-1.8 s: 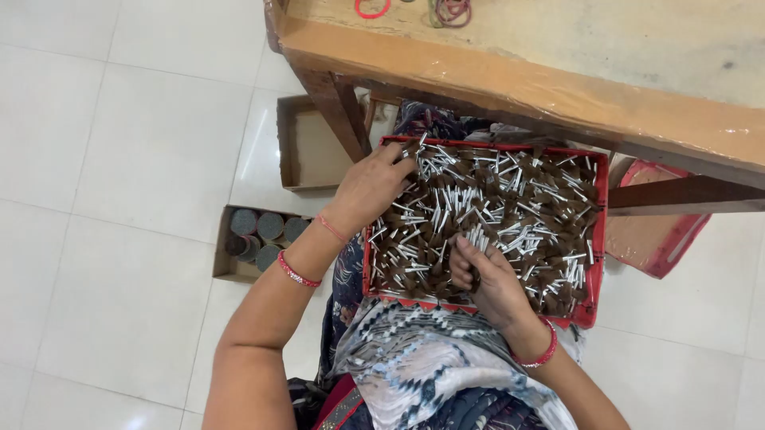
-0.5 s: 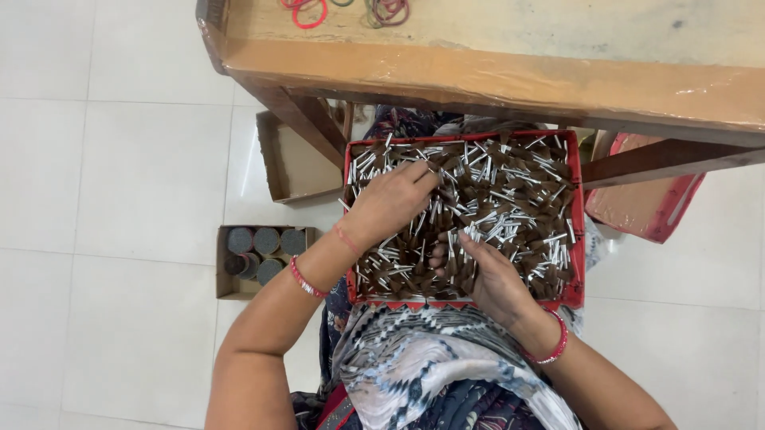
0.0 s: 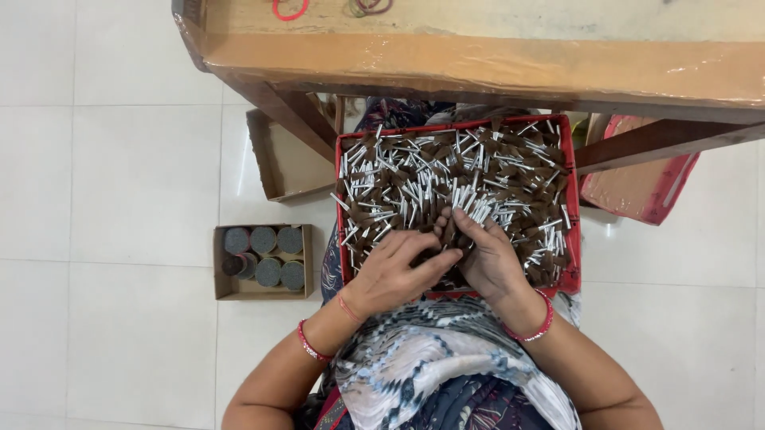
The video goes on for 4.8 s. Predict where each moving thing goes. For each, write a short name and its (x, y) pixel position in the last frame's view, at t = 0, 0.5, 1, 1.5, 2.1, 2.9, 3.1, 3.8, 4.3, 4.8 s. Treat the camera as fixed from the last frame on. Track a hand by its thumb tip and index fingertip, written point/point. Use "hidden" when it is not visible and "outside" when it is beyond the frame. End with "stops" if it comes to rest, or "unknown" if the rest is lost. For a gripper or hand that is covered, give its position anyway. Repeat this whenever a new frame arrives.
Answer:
bunch of brown cones with white sticks: (466, 217) (450, 230) (450, 215) (474, 203) (445, 232) (453, 236) (453, 234) (456, 224) (484, 206) (471, 213)
left hand: (435, 269)/(460, 256) (432, 215)/(426, 168) (420, 179)/(426, 163) (445, 242)/(440, 222) (448, 277)/(455, 195) (381, 182)/(397, 169) (385, 186)/(393, 176) (427, 226)/(427, 185) (458, 256)/(439, 227) (438, 237)/(434, 227)
right hand: (464, 214)/(452, 211) (442, 235)/(434, 226) (448, 218)/(436, 211) (475, 196)/(461, 187) (437, 232)/(427, 227) (439, 229)/(430, 233) (441, 226)/(429, 230) (448, 219)/(440, 213) (479, 192)/(468, 183) (477, 205)/(452, 198)

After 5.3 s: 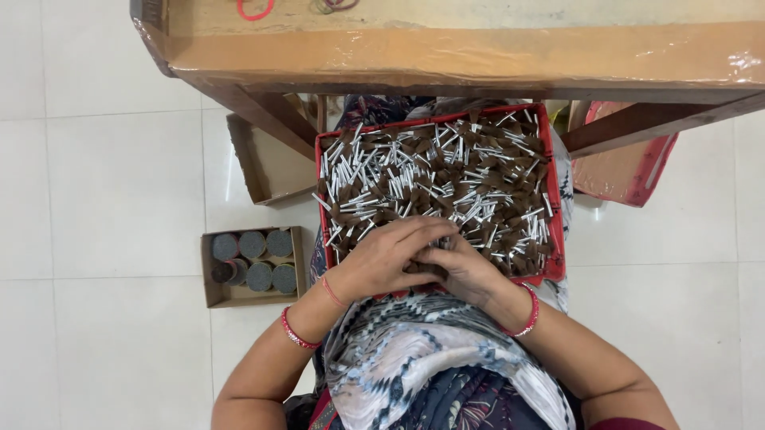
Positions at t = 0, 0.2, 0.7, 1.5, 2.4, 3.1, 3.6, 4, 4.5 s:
bunch of brown cones with white sticks: (440, 248) (452, 248) (493, 233) (512, 238) (482, 226) (509, 200) (488, 210) (485, 203) (468, 208)
left hand: (436, 282)/(452, 228) (451, 244)/(454, 195) (461, 211)/(450, 203) (499, 185)/(508, 169) (477, 242)/(488, 178) (450, 225)/(448, 212) (430, 193)/(436, 182) (441, 225)/(446, 208) (444, 200)/(454, 181)
right hand: (423, 251)/(413, 233) (441, 245)/(430, 246) (485, 232)/(473, 222) (504, 235)/(488, 234) (476, 234)/(470, 222) (503, 190)/(493, 180) (485, 202)/(461, 199) (474, 194)/(463, 186) (457, 207)/(447, 199)

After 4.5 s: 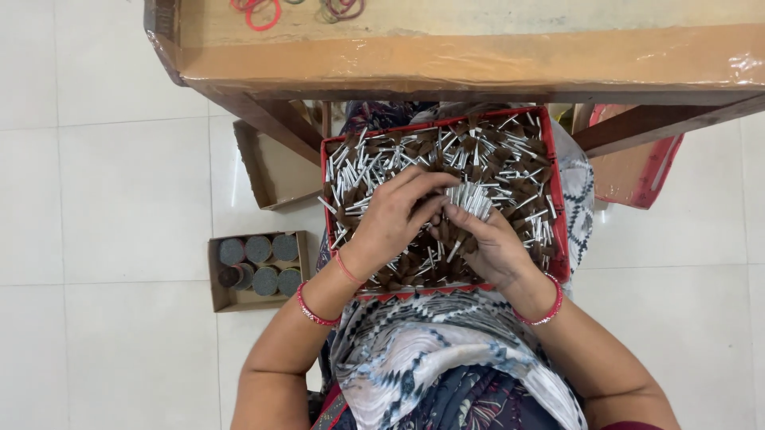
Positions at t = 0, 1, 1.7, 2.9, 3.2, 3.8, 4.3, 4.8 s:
bunch of brown cones with white sticks: (466, 209) (459, 227) (459, 237) (443, 233) (445, 232) (454, 227) (450, 229) (448, 221)
left hand: (443, 201)/(452, 182) (455, 264)/(470, 195) (375, 169)/(371, 149) (352, 201)/(380, 183) (364, 197)/(377, 187) (415, 260)/(435, 237) (417, 204)/(427, 181) (415, 214)/(419, 198)
right hand: (456, 209)/(447, 200) (448, 232)/(440, 217) (443, 240)/(437, 235) (431, 238)/(424, 231) (432, 237)/(426, 231) (444, 223)/(434, 219) (431, 236)/(429, 225) (439, 222)/(430, 213)

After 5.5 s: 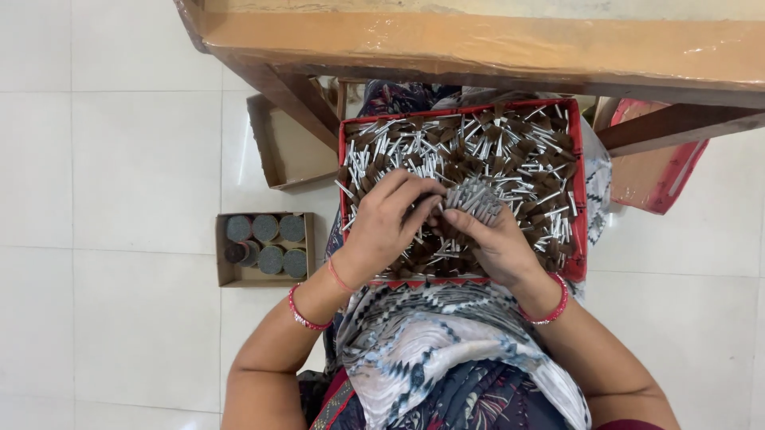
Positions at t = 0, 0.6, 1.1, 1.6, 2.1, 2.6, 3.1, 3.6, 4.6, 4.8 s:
bunch of brown cones with white sticks: (472, 208) (477, 208) (466, 224) (463, 227) (467, 225) (462, 213) (465, 229) (476, 220) (481, 206) (490, 207)
left hand: (433, 202)/(437, 189) (439, 211)/(440, 199) (469, 262)/(485, 196) (415, 229)/(426, 189) (366, 185)/(373, 178) (426, 249)/(450, 229) (453, 273)/(473, 198) (381, 159)/(386, 153) (453, 235)/(455, 219) (376, 188)/(390, 173)
right hand: (452, 215)/(445, 203) (458, 216)/(454, 201) (454, 227)/(447, 210) (450, 241)/(441, 231) (451, 235)/(445, 227) (455, 215)/(447, 213) (454, 233)/(449, 221) (457, 225)/(452, 216) (465, 204)/(463, 191) (469, 208)/(469, 194)

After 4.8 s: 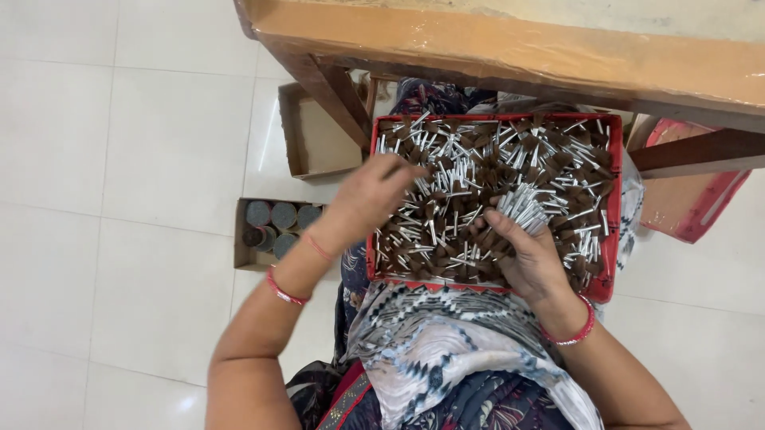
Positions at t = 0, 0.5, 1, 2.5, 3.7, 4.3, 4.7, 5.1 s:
bunch of brown cones with white sticks: (516, 217) (516, 216) (495, 220) (504, 211) (494, 234) (491, 227) (487, 219) (490, 217)
left hand: (405, 188)/(421, 174) (387, 171)/(390, 169) (421, 202)/(441, 196) (466, 248)/(490, 227) (487, 266)/(524, 213) (409, 153)/(397, 129) (437, 197)/(436, 186) (469, 232)/(463, 189)
right hand: (496, 217)/(496, 202) (491, 219)/(492, 204) (483, 218)/(474, 213) (489, 214)/(483, 209) (475, 237)/(472, 212) (475, 226)/(473, 215) (472, 217)/(471, 207) (475, 222)/(475, 203)

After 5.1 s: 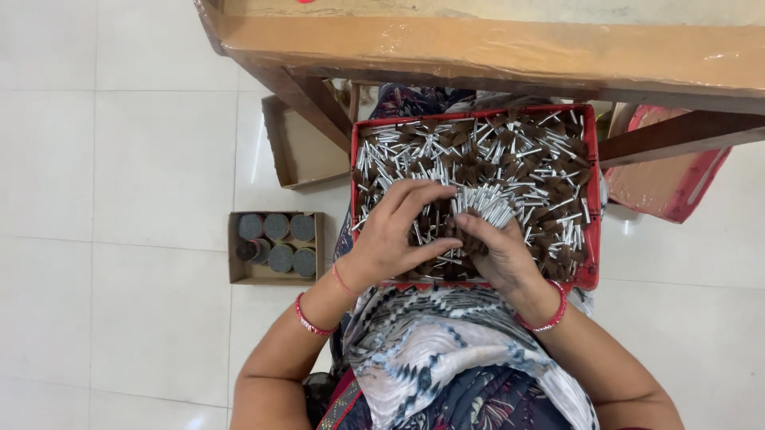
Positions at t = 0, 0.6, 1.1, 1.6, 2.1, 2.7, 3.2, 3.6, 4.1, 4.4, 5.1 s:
bunch of brown cones with white sticks: (480, 214) (478, 219) (477, 238) (514, 233) (532, 222) (517, 223) (518, 224) (519, 222) (507, 216) (510, 214) (524, 201)
left hand: (457, 232)/(448, 188) (448, 215)/(460, 189) (471, 275)/(506, 208) (467, 179)/(489, 150) (468, 180)/(477, 167) (508, 262)/(528, 172) (461, 144)/(457, 125) (453, 138)/(459, 126) (470, 242)/(494, 224) (495, 233)/(501, 155) (487, 221)/(492, 206)
right hand: (465, 220)/(464, 201) (459, 228)/(453, 201) (455, 250)/(450, 228) (500, 238)/(494, 223) (514, 221)/(507, 212) (492, 229)/(493, 205) (496, 231)/(494, 219) (496, 226)/(496, 216) (492, 216)/(486, 206) (492, 220)/(492, 200) (503, 199)/(497, 191)

